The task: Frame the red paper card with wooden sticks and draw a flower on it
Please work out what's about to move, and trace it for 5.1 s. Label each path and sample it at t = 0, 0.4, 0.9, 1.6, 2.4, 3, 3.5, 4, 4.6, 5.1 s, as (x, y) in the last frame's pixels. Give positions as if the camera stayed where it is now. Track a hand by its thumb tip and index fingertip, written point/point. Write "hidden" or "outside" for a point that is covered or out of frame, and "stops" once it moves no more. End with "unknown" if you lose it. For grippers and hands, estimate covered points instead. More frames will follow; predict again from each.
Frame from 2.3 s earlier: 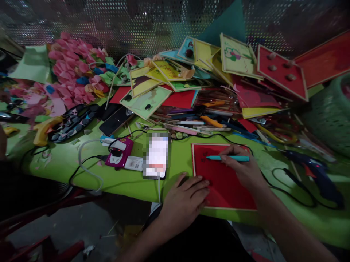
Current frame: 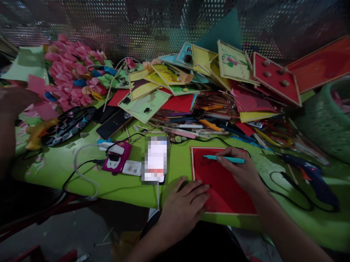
teal marker pen: (224, 159) (225, 159) (226, 159) (226, 158) (227, 158) (226, 159) (224, 159) (223, 159) (224, 159) (236, 157)
right hand: (217, 157)/(219, 157) (218, 156)/(220, 157) (219, 157)/(221, 158) (219, 156)/(222, 157) (219, 155)/(222, 157) (218, 157)/(221, 158) (218, 156)/(219, 157) (216, 157)/(218, 157) (218, 157)/(219, 158) (229, 154)/(231, 156)

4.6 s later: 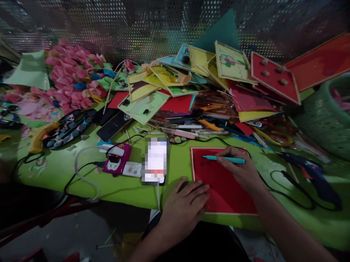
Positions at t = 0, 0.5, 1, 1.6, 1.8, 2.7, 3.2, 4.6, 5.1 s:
teal marker pen: (224, 159) (236, 157) (233, 162) (231, 163) (231, 163) (230, 163) (231, 162) stops
right hand: (217, 157)/(219, 158) (229, 154)/(230, 156) (225, 160)/(228, 162) (223, 161)/(226, 162) (224, 161)/(225, 162) (222, 160)/(224, 161) (224, 161)/(226, 162) stops

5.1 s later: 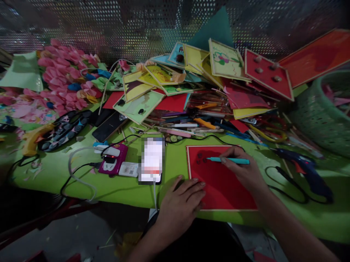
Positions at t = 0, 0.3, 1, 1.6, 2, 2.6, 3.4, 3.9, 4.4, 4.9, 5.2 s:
teal marker pen: (228, 160) (227, 160) (225, 160) (223, 161) (230, 159) (235, 165) (219, 167) stops
left hand: (202, 202)/(206, 193) (202, 202)/(206, 193) (202, 202)/(206, 193) (201, 202)/(206, 194) (202, 202)/(206, 193) (205, 208)/(209, 195) (204, 207)/(209, 194) stops
right hand: (220, 158)/(224, 159) (220, 158)/(223, 159) (218, 158)/(219, 159) (217, 159)/(217, 159) (224, 157)/(225, 157) (225, 163)/(226, 160) (210, 165)/(215, 164) stops

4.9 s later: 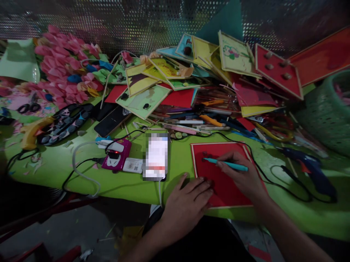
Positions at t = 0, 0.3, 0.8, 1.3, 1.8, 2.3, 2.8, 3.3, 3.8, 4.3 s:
teal marker pen: (225, 164) (226, 164) (226, 164) (225, 164) (226, 164) (226, 164) (224, 164) (223, 164) (232, 162) (265, 161)
right hand: (216, 162)/(221, 162) (217, 162)/(221, 163) (218, 162)/(222, 162) (217, 161)/(220, 161) (218, 161)/(222, 161) (217, 162)/(221, 162) (216, 163)/(219, 162) (215, 163)/(218, 162) (224, 160)/(227, 159) (257, 156)/(259, 155)

